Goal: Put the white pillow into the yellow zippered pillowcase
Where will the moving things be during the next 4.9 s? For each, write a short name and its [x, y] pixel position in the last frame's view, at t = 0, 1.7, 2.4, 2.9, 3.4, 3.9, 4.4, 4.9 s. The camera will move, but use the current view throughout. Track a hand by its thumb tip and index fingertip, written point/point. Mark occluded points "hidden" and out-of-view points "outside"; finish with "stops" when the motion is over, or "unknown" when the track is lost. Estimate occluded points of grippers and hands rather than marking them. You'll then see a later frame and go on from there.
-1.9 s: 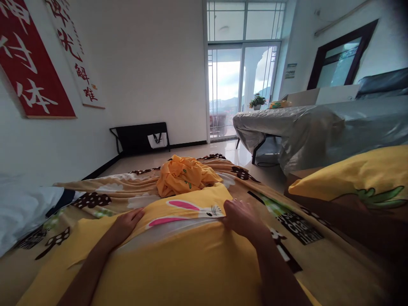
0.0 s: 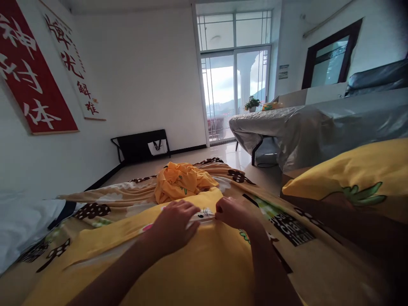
pillow in yellow bunny-print pillowcase: [175, 265] [179, 256] [171, 259] [174, 258] [172, 258] [169, 265] [170, 264] [169, 269]
left hand: [197, 222]/[201, 214] [216, 219]/[215, 225] [197, 218]/[198, 221] [195, 218]/[194, 221] [183, 220]/[184, 223] [166, 231]/[170, 233] [173, 224]/[175, 228] [171, 222]/[172, 230]
right hand: [220, 214]/[218, 217] [221, 220]/[218, 221] [221, 221]/[216, 223] [205, 217]/[201, 221] [205, 218]/[202, 222] [190, 220]/[183, 218] [180, 213]/[179, 219] [180, 223]/[177, 228]

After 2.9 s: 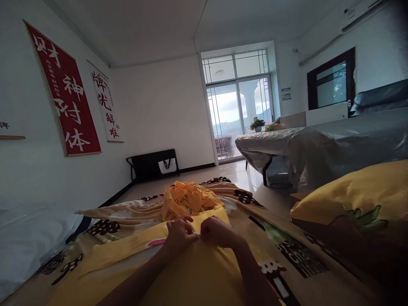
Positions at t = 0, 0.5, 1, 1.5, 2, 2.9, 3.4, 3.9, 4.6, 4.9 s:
pillow in yellow bunny-print pillowcase: [175, 274] [173, 273] [171, 279] [171, 280] [170, 284] [168, 287] [168, 288] [167, 288] outside outside
left hand: [196, 235]/[196, 239] [185, 235]/[186, 239] [169, 245]/[173, 248] [176, 239]/[178, 244] [175, 237]/[175, 245] [161, 243]/[163, 248] [159, 240]/[160, 245] [138, 244]/[139, 248] [95, 246]/[98, 250] [115, 274]/[116, 279]
right hand: [206, 235]/[203, 239] [206, 236]/[204, 240] [192, 236]/[185, 234] [183, 230]/[182, 236] [182, 240]/[180, 244] [183, 238]/[180, 244] [182, 237]/[179, 243] [182, 236]/[179, 243] [209, 207]/[209, 211] [215, 241]/[211, 243]

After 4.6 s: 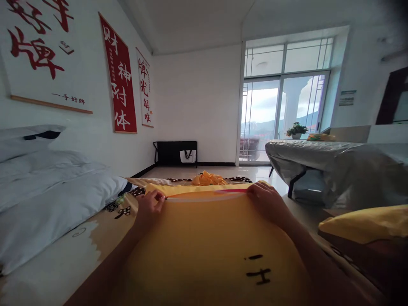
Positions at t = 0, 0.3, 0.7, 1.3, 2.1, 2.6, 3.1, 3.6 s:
pillow in yellow bunny-print pillowcase: [210, 248] [209, 269] [218, 270] [219, 265] [221, 263] [215, 254] [206, 259] [208, 262]
left hand: [164, 198]/[163, 202] [171, 220]/[171, 224] [169, 214]/[171, 217] [164, 220]/[164, 219] [170, 224]/[172, 226] [161, 195]/[160, 200] [160, 218]/[159, 222] [156, 223]/[156, 215]
right hand: [247, 194]/[246, 198] [246, 221]/[241, 222] [177, 218]/[177, 220] [177, 223]/[177, 225] [276, 223]/[273, 226] [289, 203]/[288, 205] [276, 238]/[269, 239] [264, 222]/[258, 220]

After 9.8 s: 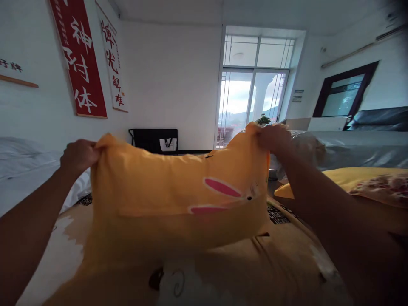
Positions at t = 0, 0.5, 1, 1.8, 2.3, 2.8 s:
pillow in yellow bunny-print pillowcase: [182, 197] [189, 213] [197, 231] [194, 245] [193, 245] [192, 236]

